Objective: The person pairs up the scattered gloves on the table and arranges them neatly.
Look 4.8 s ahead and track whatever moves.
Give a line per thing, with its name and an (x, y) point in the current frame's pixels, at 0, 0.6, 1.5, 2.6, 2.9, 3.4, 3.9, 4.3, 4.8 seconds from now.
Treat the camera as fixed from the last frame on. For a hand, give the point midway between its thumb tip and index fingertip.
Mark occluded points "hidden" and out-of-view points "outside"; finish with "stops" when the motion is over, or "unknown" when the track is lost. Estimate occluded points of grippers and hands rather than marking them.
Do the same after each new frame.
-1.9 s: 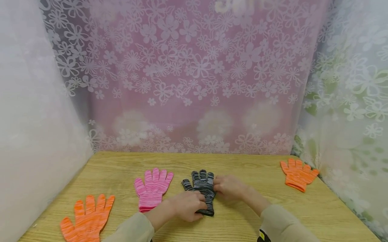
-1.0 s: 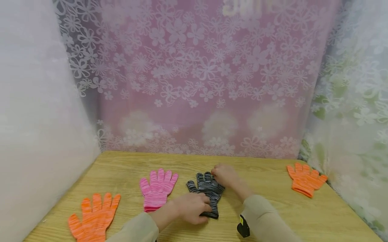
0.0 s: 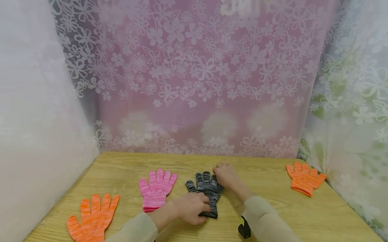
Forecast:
left hand: (211, 216) (212, 216) (211, 217) (211, 216) (211, 216) (212, 216) (212, 208) (201, 177) (200, 175)
right hand: (219, 174) (217, 180) (210, 173) (213, 171) (212, 170) (211, 181) (214, 178) (214, 194) (209, 212)

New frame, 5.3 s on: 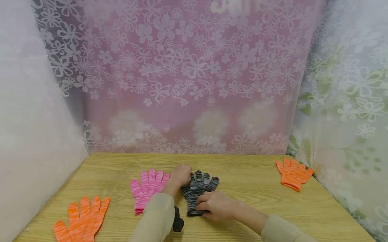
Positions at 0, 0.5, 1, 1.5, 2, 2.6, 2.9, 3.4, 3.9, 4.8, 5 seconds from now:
left hand: (192, 175) (191, 174) (191, 172) (192, 173) (189, 174) (183, 178) (184, 177) (185, 180) (191, 182) (195, 202) (196, 201)
right hand: (204, 213) (205, 214) (205, 214) (204, 213) (204, 210) (206, 212) (206, 212) (206, 212) (205, 210) (211, 204) (214, 197)

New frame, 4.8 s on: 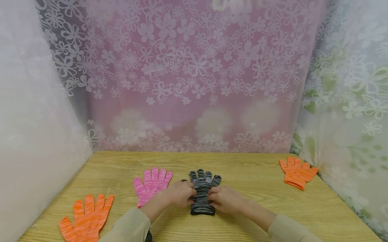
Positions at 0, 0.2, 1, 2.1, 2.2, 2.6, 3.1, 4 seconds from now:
left hand: (198, 200) (199, 200) (212, 213) stops
right hand: (213, 202) (216, 195) (222, 177) (221, 175) (221, 174) (218, 181) (217, 182) (221, 174)

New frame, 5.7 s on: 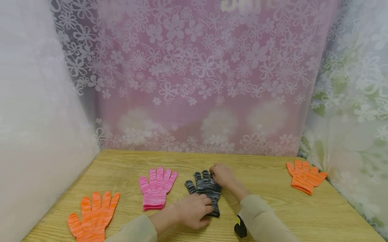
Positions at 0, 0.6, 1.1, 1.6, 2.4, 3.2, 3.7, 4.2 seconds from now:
right hand: (216, 173) (219, 172) (219, 172) (216, 178) (211, 176) stops

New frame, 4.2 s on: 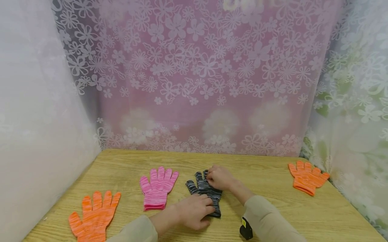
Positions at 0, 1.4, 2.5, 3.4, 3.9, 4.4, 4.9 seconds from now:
left hand: (216, 217) (203, 182) (199, 177) (203, 178) (203, 177) (196, 176) (195, 185)
right hand: (211, 179) (214, 209) (212, 212) (213, 213) stops

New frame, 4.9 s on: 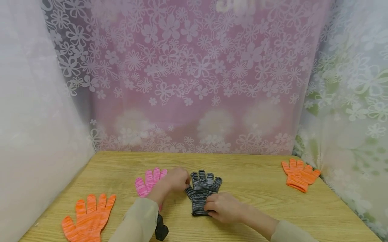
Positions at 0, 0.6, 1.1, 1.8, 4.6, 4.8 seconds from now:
left hand: (190, 185) (190, 188) (192, 187) (192, 188) (211, 211) (208, 209)
right hand: (211, 211) (211, 212) (211, 212) (210, 212) (296, 183) (298, 178)

